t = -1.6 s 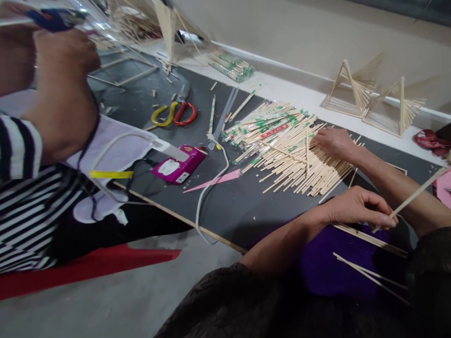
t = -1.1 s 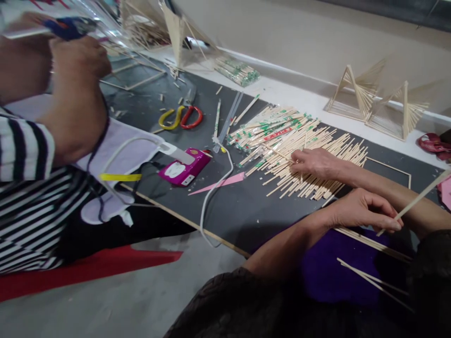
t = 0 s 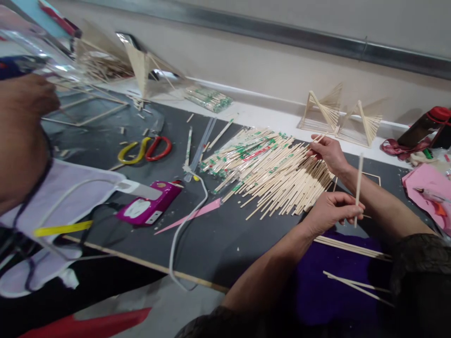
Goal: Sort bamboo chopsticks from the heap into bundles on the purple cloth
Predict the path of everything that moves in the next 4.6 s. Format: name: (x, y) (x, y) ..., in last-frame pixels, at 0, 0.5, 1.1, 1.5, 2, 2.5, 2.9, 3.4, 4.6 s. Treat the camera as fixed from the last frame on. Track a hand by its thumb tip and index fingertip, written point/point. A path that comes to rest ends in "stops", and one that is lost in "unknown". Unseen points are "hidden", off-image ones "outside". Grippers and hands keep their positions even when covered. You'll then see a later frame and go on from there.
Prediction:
bamboo chopstick: (359, 190) (317, 166) (312, 166) (305, 163) (307, 163) (309, 162) (309, 166) (312, 167) (305, 164)
bamboo chopstick: (317, 140) (334, 138) (315, 165) (308, 163) (309, 163) (312, 161) (312, 166) (315, 166) (308, 164)
left hand: (366, 210)/(363, 210) (332, 172)/(330, 175) (326, 168)/(323, 172) (321, 165)/(318, 170) (324, 168)/(319, 173) (326, 172)/(323, 173) (323, 170)/(321, 170) (324, 172)/(323, 172) (322, 168)/(318, 169)
right hand: (308, 143)/(311, 139) (333, 132)/(329, 135) (332, 189)/(320, 178) (333, 183)/(331, 189) (334, 186)/(330, 189) (329, 190)/(328, 192) (329, 189)/(329, 183) (331, 190)/(334, 181) (332, 181)/(330, 173)

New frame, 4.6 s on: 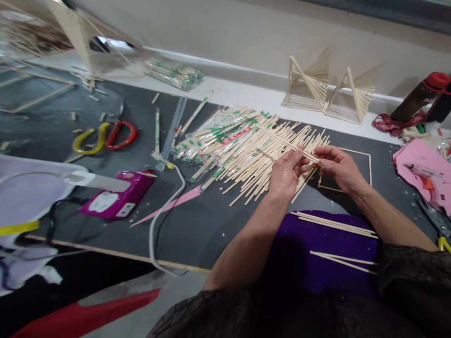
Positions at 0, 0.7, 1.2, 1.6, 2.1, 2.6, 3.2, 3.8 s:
bamboo chopstick: (288, 145) (292, 146) (284, 142) (286, 140) (289, 141) (288, 141) (292, 148) (299, 145)
bamboo chopstick: (290, 144) (295, 145) (287, 141) (289, 139) (291, 140) (291, 141) (295, 147) (301, 144)
left hand: (306, 148)/(303, 149) (306, 151)/(305, 151) (302, 146)/(299, 148) (307, 148)/(303, 153) (308, 149)/(303, 154) (308, 149)/(304, 151) (305, 149)/(302, 153) (316, 155)/(311, 159)
right hand: (317, 161)/(316, 153) (317, 164)/(316, 157) (321, 162)/(318, 160) (313, 163)/(316, 170) (314, 167)/(319, 174) (313, 168)/(318, 173) (320, 166)/(321, 167) (315, 173)/(314, 169)

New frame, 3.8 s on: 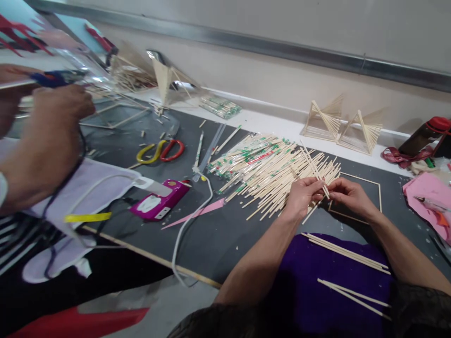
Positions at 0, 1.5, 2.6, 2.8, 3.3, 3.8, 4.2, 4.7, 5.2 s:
bamboo chopstick: (314, 170) (315, 173) (327, 170) (323, 169) (366, 191) (360, 186) stops
bamboo chopstick: (316, 169) (317, 173) (330, 168) (328, 164) (311, 183) hidden hidden hidden hidden
left hand: (329, 180)/(324, 183) (324, 179)/(321, 183) (331, 187)/(330, 190) (332, 184)/(332, 184) (359, 215)/(359, 217) (354, 209)/(357, 209) stops

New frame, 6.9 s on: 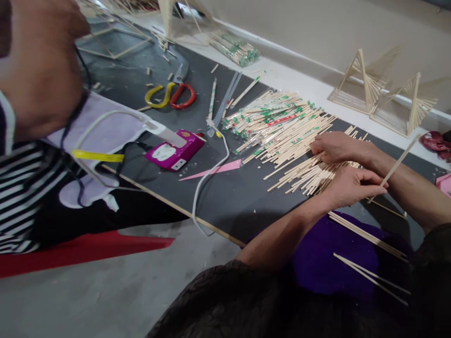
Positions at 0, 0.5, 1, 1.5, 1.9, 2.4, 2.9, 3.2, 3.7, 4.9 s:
bamboo chopstick: (395, 167) (398, 166) (403, 165) (399, 168) (394, 171) (395, 168) (368, 148) (347, 138) (366, 150) (379, 158)
bamboo chopstick: hidden hidden hidden hidden (332, 145) (352, 126) (360, 122) (369, 134) (362, 135) (329, 130)
left hand: (389, 191)/(389, 190) (393, 192)/(392, 191) (395, 193)/(394, 190) (393, 194)/(391, 191) (391, 195)/(390, 192) (389, 195)/(388, 192) (375, 171)/(373, 169) (360, 154)/(356, 153) (371, 169)/(370, 166) (381, 178)/(381, 176)
right hand: (324, 155)/(319, 157) (323, 153)/(319, 156) (315, 132)/(312, 138) (328, 141)/(322, 145) (333, 143)/(328, 146) (358, 104)/(355, 114) (357, 110)/(357, 117) (363, 118)/(364, 125) (352, 122)/(354, 131) (336, 139)/(331, 141)

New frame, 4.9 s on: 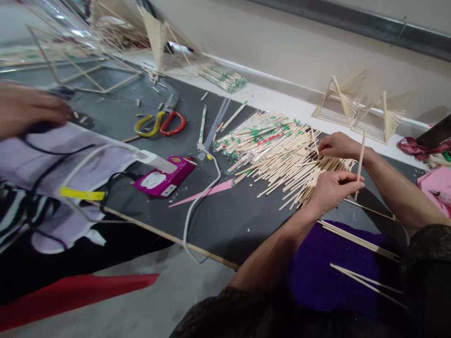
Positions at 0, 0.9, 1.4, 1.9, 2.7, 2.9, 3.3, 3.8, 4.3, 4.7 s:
bamboo chopstick: (360, 165) (362, 166) (359, 164) (331, 160) (333, 151) (339, 160) (342, 167) (336, 160) (331, 157) (333, 156)
bamboo chopstick: (315, 144) (313, 146) (311, 142) (343, 141) (362, 155) (357, 161) (347, 167) (339, 159) (334, 155) (334, 155)
left hand: (365, 184)/(365, 182) (366, 186)/(366, 184) (364, 183)/(364, 181) (339, 159)/(335, 158) (346, 166)/(342, 164) (352, 172)/(346, 172) (354, 176)/(347, 180) (347, 170)/(340, 173) (345, 165)/(337, 169) (349, 166)/(340, 169)
right hand: (322, 151)/(318, 153) (319, 158)/(317, 160) (312, 156)/(314, 159) (339, 143)/(337, 143) (359, 151)/(352, 156) (353, 153)/(348, 159) (341, 161)/(345, 169) (343, 163)/(343, 164) (337, 186)/(342, 180) (339, 188)/(343, 181)

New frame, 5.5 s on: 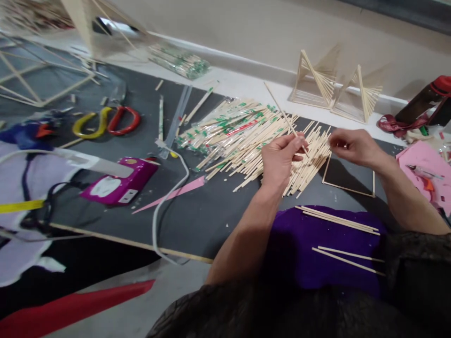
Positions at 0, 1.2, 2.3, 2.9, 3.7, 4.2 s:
bamboo chopstick: (285, 117) (341, 158) (353, 168) (360, 167) (361, 160) (351, 154)
left hand: (305, 135)/(305, 137) (343, 175)/(344, 173) (345, 182)/(344, 180) (347, 184)/(346, 183) (348, 180)/(347, 178) (342, 172)/(341, 171)
right hand: (331, 150)/(331, 150) (314, 160)/(312, 164) (285, 156)/(278, 149) (281, 144)/(281, 148) (277, 134)/(280, 139) (253, 117)/(253, 117)

